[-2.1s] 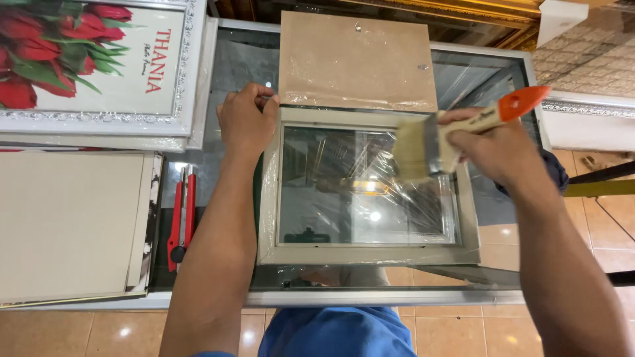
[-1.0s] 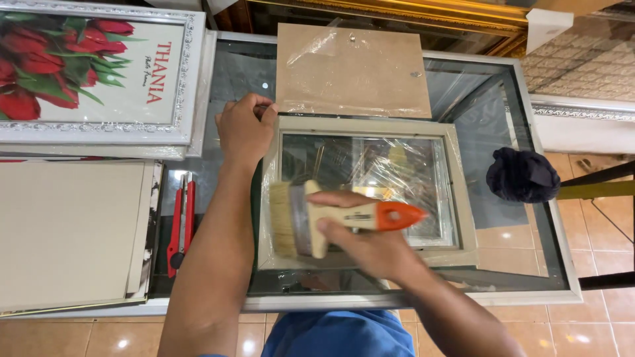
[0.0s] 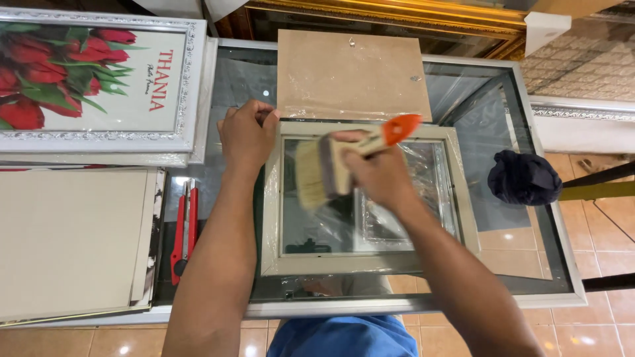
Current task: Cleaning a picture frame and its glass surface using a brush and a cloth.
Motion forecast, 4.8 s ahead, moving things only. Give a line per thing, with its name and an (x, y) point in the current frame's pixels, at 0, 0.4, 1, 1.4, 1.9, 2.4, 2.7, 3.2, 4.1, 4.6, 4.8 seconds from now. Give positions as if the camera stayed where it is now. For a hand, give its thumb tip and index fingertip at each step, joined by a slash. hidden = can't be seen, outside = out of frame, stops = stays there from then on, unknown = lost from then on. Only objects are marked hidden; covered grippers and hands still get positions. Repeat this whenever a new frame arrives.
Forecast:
wide paintbrush with orange-tipped handle: (347, 160) (436, 130) (501, 127) (294, 124) (455, 113) (311, 177) (328, 210) (425, 152) (432, 239) (454, 202) (516, 177)
right hand: (336, 158)/(339, 145) (420, 141)/(429, 142) (501, 123)/(493, 110) (280, 131)/(279, 125) (448, 113)/(451, 122) (305, 180)/(298, 162) (330, 222)/(311, 186) (436, 165)/(423, 148) (431, 254)/(405, 243) (461, 208)/(434, 195) (522, 183)/(507, 165)

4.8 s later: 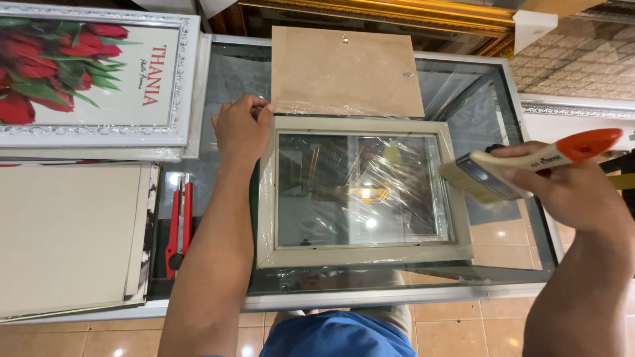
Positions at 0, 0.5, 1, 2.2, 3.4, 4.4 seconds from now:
wide paintbrush with orange-tipped handle: (510, 170) (452, 89) (391, 95) (466, 165) (390, 165) (350, 185)
right hand: (516, 175)/(501, 158) (455, 97)/(453, 76) (390, 105)/(386, 84) (497, 163)/(485, 152) (395, 192)/(391, 151) (395, 169)/(399, 150)

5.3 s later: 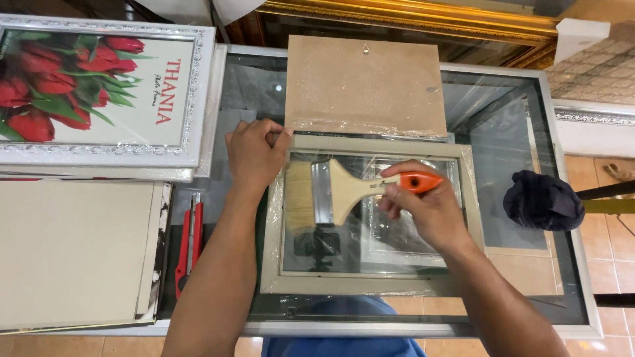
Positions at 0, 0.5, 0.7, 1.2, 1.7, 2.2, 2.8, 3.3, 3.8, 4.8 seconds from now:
wide paintbrush with orange-tipped handle: (352, 189) (390, 182) (379, 181) (374, 202) (473, 206) (529, 209) (522, 229) (410, 221) (358, 215) (522, 189)
right hand: (388, 190)/(385, 173) (431, 179)/(426, 166) (419, 188)/(417, 168) (407, 206)/(408, 190) (526, 192)/(520, 187) (599, 199)/(589, 191) (579, 213)/(568, 207) (452, 202)/(443, 199) (393, 214)/(391, 203) (588, 189)/(576, 178)

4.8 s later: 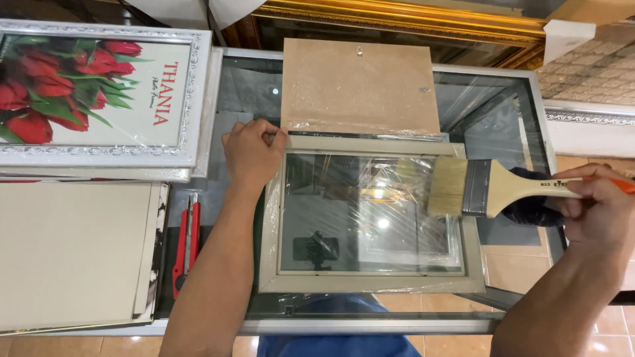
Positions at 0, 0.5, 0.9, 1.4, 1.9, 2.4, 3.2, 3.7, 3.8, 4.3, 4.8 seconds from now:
wide paintbrush with orange-tipped handle: (513, 187) (401, 201) (442, 191) (512, 192) (370, 204) (430, 180) (382, 198) (481, 193) (417, 192) (512, 194) (472, 188)
right hand: (575, 187)/(564, 176) (452, 198)/(436, 188) (492, 184)/(485, 175) (582, 187)/(570, 180) (405, 211)/(404, 192) (476, 185)/(466, 174) (411, 199)/(406, 187) (536, 182)/(526, 179) (457, 185)/(447, 179) (571, 186)/(564, 182) (523, 181)/(515, 174)

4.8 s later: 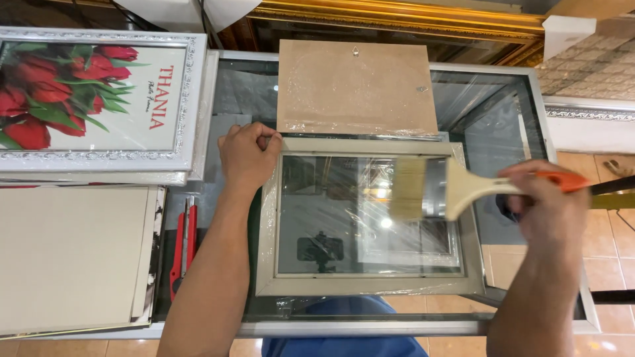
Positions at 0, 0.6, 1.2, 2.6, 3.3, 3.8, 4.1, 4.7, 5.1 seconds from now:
wide paintbrush with orange-tipped handle: (470, 186) (414, 190) (378, 202) (412, 190) (371, 210) (407, 195) (411, 224) (376, 233) (467, 198)
right hand: (522, 179)/(514, 171) (453, 192)/(443, 180) (411, 205)/(403, 191) (452, 189)/(442, 178) (408, 206)/(398, 202) (439, 187)/(429, 179) (449, 212)/(435, 208) (413, 225)/(400, 220) (515, 181)/(503, 181)

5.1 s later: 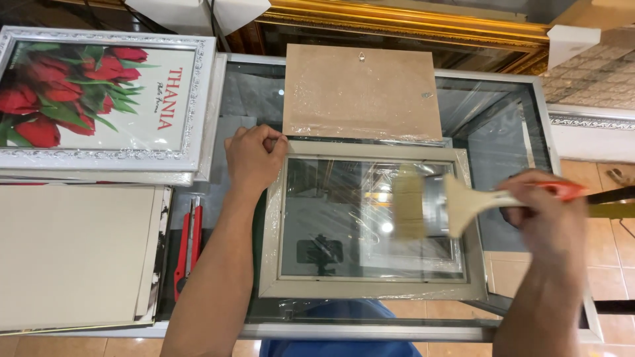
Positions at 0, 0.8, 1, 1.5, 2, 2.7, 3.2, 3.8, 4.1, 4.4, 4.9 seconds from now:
wide paintbrush with orange-tipped handle: (468, 202) (360, 217) (432, 217) (359, 215) (447, 195) (417, 202) (502, 194) (511, 202) (367, 212) (502, 197) (384, 213)
right hand: (516, 187)/(504, 187) (399, 221)/(390, 212) (477, 205)/(465, 198) (395, 218)/(387, 207) (493, 185)/(484, 182) (460, 196)/(449, 191) (559, 184)/(554, 185) (575, 193)/(564, 190) (399, 211)/(391, 201) (562, 185)/(557, 179) (424, 208)/(413, 202)

